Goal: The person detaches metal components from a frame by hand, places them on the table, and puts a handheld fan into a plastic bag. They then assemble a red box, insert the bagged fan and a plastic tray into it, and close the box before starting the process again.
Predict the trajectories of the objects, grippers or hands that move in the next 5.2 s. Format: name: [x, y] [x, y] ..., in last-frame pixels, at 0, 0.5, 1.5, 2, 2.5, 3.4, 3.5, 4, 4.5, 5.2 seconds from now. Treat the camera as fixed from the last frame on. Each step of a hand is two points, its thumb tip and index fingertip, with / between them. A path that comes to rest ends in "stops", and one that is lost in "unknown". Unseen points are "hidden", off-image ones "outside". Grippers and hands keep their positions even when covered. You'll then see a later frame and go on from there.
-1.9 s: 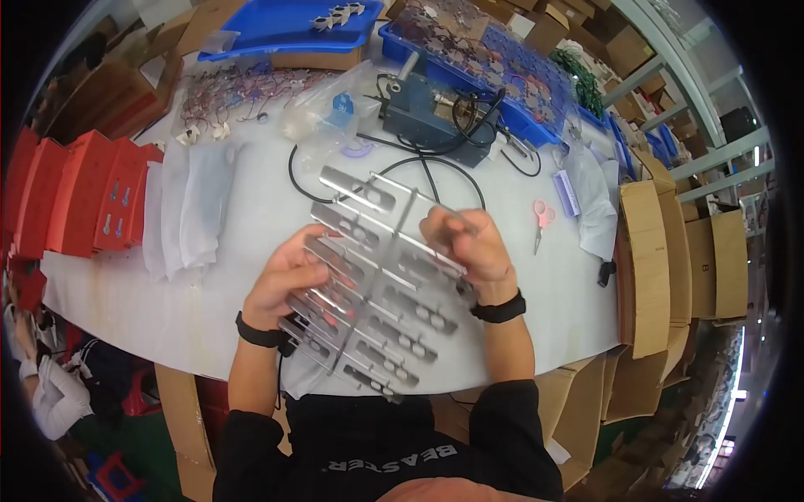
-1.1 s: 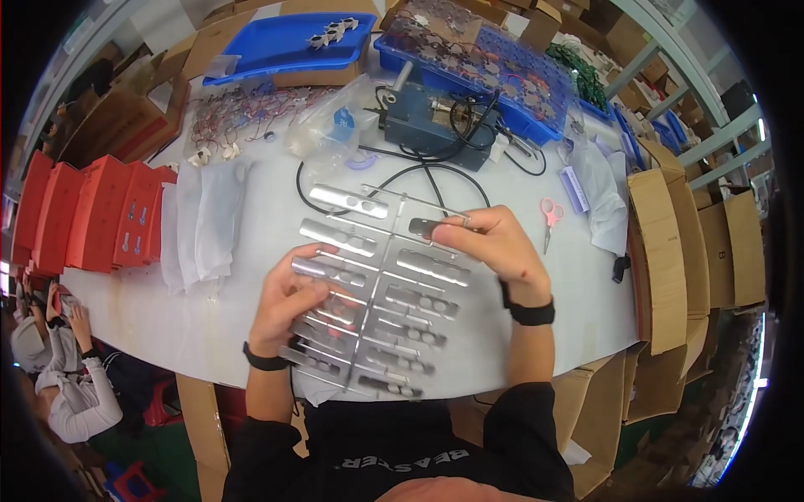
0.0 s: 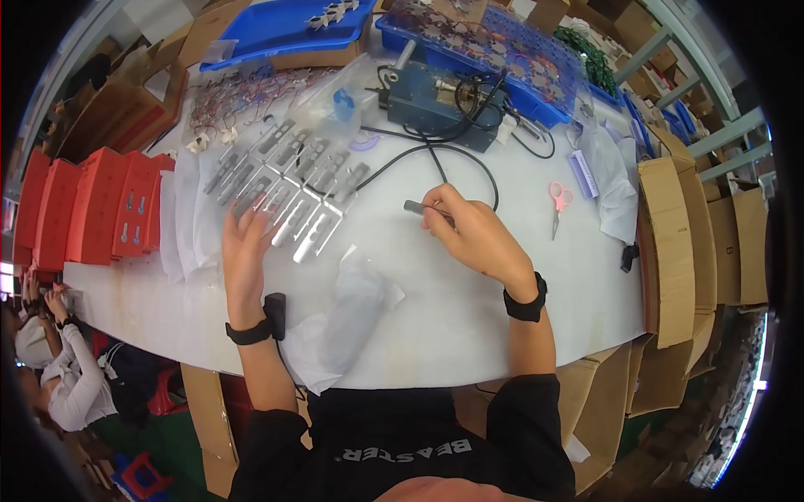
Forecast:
silver button cover plate: [425, 210] [411, 235] [448, 274] hidden hidden [437, 355] [445, 350] [429, 312] [427, 306] [426, 322]
gray handheld fan: [352, 320] [349, 346] [380, 318] [400, 322] [435, 313] [411, 313] stops
translucent white plastic bag: [345, 324] [345, 341] [363, 301] [371, 287] [392, 266] [363, 251] stops
left hand: [253, 210]/[240, 193] [382, 317]/[385, 273] [367, 282]/[365, 263] [369, 266]/[369, 251] [394, 302]/[408, 272] [387, 298]/[397, 277] [390, 306]/[397, 281] [397, 316]/[413, 274] [398, 322]/[412, 277] [403, 317]/[412, 272]
right hand: [430, 216]/[427, 210] [418, 237]/[413, 228] [438, 296]/[450, 270] [418, 360]/[430, 323] [466, 345]/[448, 333] [427, 356]/[435, 327] [436, 351]/[443, 321] [425, 326]/[436, 308] [423, 328]/[439, 306] [432, 327]/[433, 301]

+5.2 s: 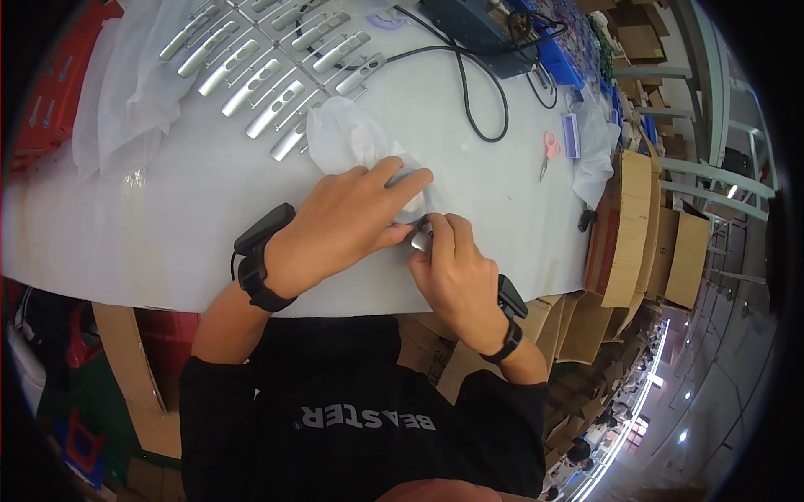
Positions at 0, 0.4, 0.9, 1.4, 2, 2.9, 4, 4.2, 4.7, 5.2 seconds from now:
silver button cover plate: [422, 240] [432, 233] [449, 241] [441, 236] [421, 239] [423, 256] [419, 287] [419, 281] [406, 278] [408, 273]
gray handheld fan: [417, 221] [416, 220] [419, 225] [417, 225] [419, 221] [423, 226] [411, 225] [401, 226] stops
translucent white plastic bag: [357, 144] [355, 145] [355, 145] [354, 145] [355, 145] [359, 147] [385, 133] [396, 149] stops
silver button cover plate: hidden hidden [429, 235] [425, 233] [426, 233] [427, 233] [411, 253] [408, 254] [404, 250] [399, 249]
left hand: [398, 230]/[423, 178] [398, 227]/[422, 176] [400, 226]/[423, 176] [400, 228]/[423, 177] [400, 227]/[424, 177] [403, 227]/[427, 177] [387, 206]/[439, 167] [390, 247]/[405, 216] [402, 233]/[405, 218] [393, 226]/[390, 218]
right hand: [426, 246]/[436, 216] [434, 252]/[446, 236] [441, 252]/[446, 237] [435, 251]/[449, 239] [430, 256]/[444, 238] [436, 266]/[445, 245] [400, 295]/[421, 241] [394, 287]/[417, 238] [386, 276]/[413, 260] [388, 266]/[408, 252]

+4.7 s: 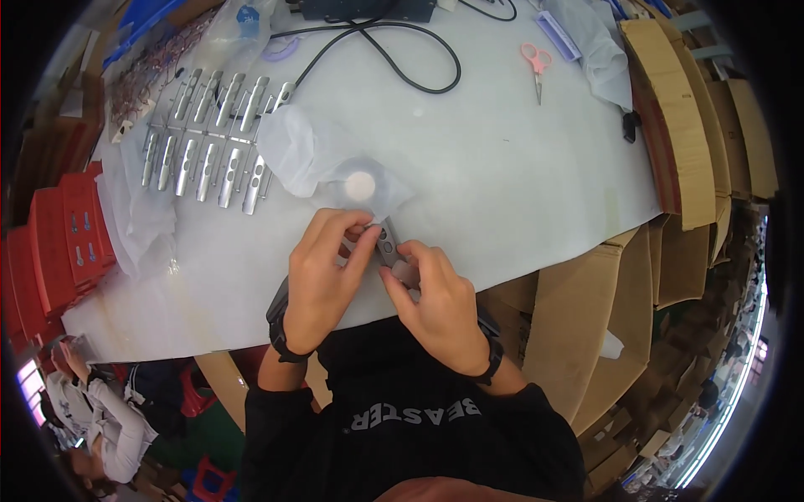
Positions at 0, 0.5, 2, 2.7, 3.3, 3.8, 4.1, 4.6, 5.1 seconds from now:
silver button cover plate: [406, 272] [407, 266] [420, 272] [565, 244] [628, 184] [666, 138] [602, 173] [446, 250] [411, 259]
gray handheld fan: [378, 225] [377, 224] [403, 227] [390, 232] [384, 220] stops
translucent white plastic bag: [320, 161] [320, 161] [320, 161] [323, 155] [339, 147] [336, 147] [336, 147] [336, 144] [329, 140]
silver button cover plate: [388, 246] [387, 246] [412, 250] [537, 210] [720, 139] hidden hidden hidden hidden
left hand: [374, 231]/[368, 216] [368, 227]/[365, 220] [397, 238]/[401, 219] [358, 199]/[356, 170] [367, 192]/[365, 171] [366, 197]/[363, 173] [372, 197]/[370, 171] [372, 193]/[365, 166] [378, 192]/[368, 165]
right hand: [386, 276]/[406, 252] [382, 266]/[403, 245] [410, 274]/[426, 256] [541, 232]/[548, 209] [720, 149]/[722, 144] [674, 138]/[651, 127] [525, 227]/[510, 195] [444, 251]/[444, 229] [412, 253]/[415, 241]

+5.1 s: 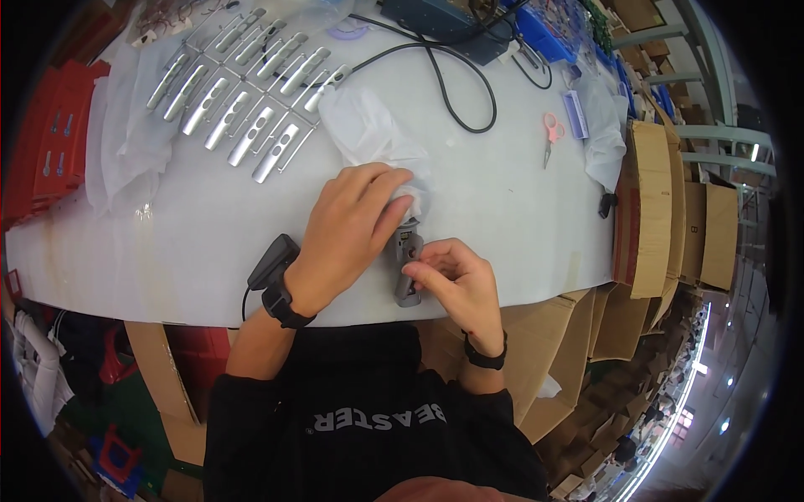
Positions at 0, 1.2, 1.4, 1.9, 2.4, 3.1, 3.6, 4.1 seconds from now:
left hand: [404, 202]/[405, 175] [396, 225]/[405, 175] [396, 238]/[409, 175] [396, 243]/[409, 172] [393, 244]/[408, 171] [399, 241]/[400, 172] [389, 260]/[400, 171] [392, 264]/[401, 167]
right hand: [412, 267]/[415, 256] [411, 260]/[420, 240] [411, 258]/[416, 239] [412, 251]/[417, 251] [415, 250]/[419, 244] [408, 249]/[404, 233] [408, 269]/[401, 238] [407, 277]/[400, 239]

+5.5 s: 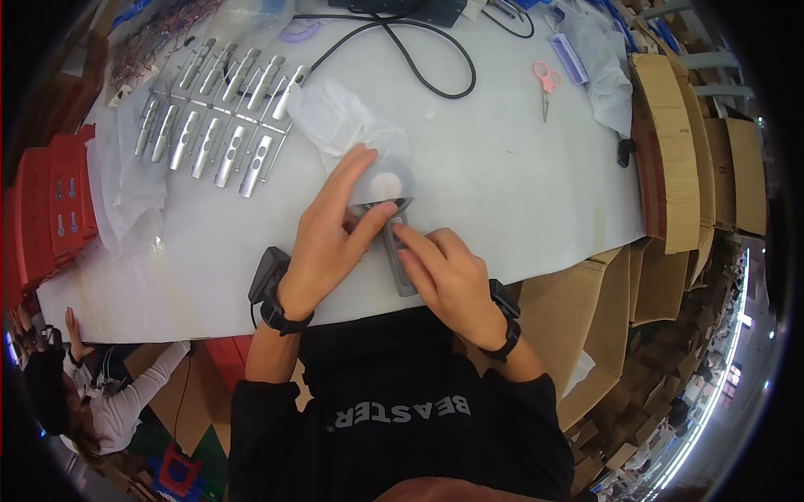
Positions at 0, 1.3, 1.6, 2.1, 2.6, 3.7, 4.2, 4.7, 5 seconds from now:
branched frame of silver plates: [220, 110] [220, 110] [220, 110] [280, 113] [286, 134] stops
gray handheld fan: [392, 222] [379, 253] [193, 309] [103, 205] [111, 169] [123, 335] [83, 288] stops
translucent white plastic bag: [352, 136] [377, 264] [198, 314] [106, 207] [114, 172] [123, 335] [83, 288] stops
bunch of white bagged fans: [128, 186] [128, 186] [128, 186] [128, 186] [143, 155] [125, 312] [127, 279] [113, 277] [112, 276]
left hand: [381, 211]/[366, 153] [349, 265]/[360, 246] [207, 305]/[209, 290] [113, 213]/[101, 215] [124, 154]/[127, 146] [127, 318]/[122, 308] [83, 272]/[91, 269] [80, 289]/[96, 281] [87, 284]/[105, 292]
right hand: [406, 257]/[402, 221] [402, 301]/[419, 257] [324, 306]/[294, 242] [278, 178]/[257, 146] [129, 143]/[187, 82] [140, 309]/[112, 251] [149, 309]/[120, 290] [143, 287]/[115, 277] [137, 289]/[108, 277]

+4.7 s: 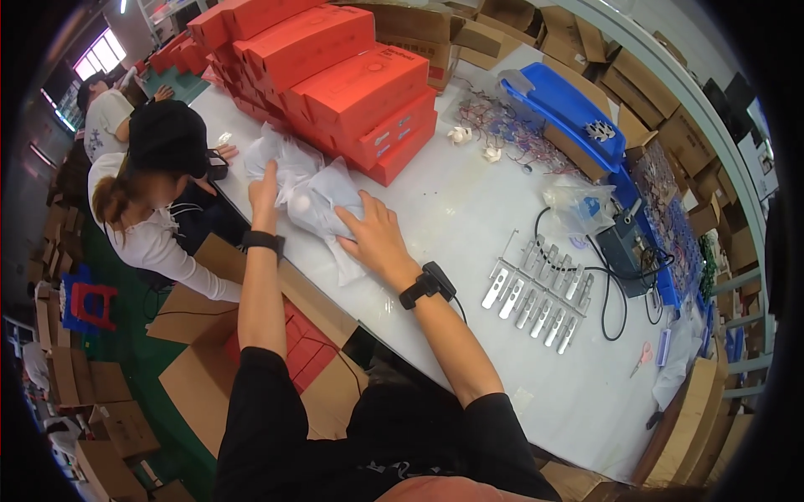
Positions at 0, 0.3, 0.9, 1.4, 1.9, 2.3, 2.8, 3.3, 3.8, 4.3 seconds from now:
branched frame of silver plates: [540, 289] [540, 289] [540, 289] [530, 283] [554, 303] [572, 299] [574, 311] [574, 313] [576, 303] [570, 272]
bunch of white bagged fans: [320, 201] [314, 197] [347, 215] stops
silver button cover plate: hidden hidden hidden [547, 336] [588, 344] [615, 326] [616, 326] [617, 327] [627, 329] [590, 328]
left hand: [271, 159]/[279, 172] [276, 164]/[270, 185] [362, 198]/[346, 196] [513, 239]/[500, 234] [524, 250]/[533, 264] [545, 276]/[543, 257] [547, 313]/[548, 284] [551, 303]/[550, 283] [540, 297]/[544, 269] [536, 268]/[536, 248]
right hand: [342, 241]/[338, 209] [334, 234]/[334, 201] [544, 316]/[561, 293] [568, 319]/[573, 308] [597, 330]/[591, 325] [611, 334]/[600, 329] [619, 338]/[609, 342] [621, 343]/[620, 336] [622, 340]/[628, 331] [597, 339]/[612, 325]

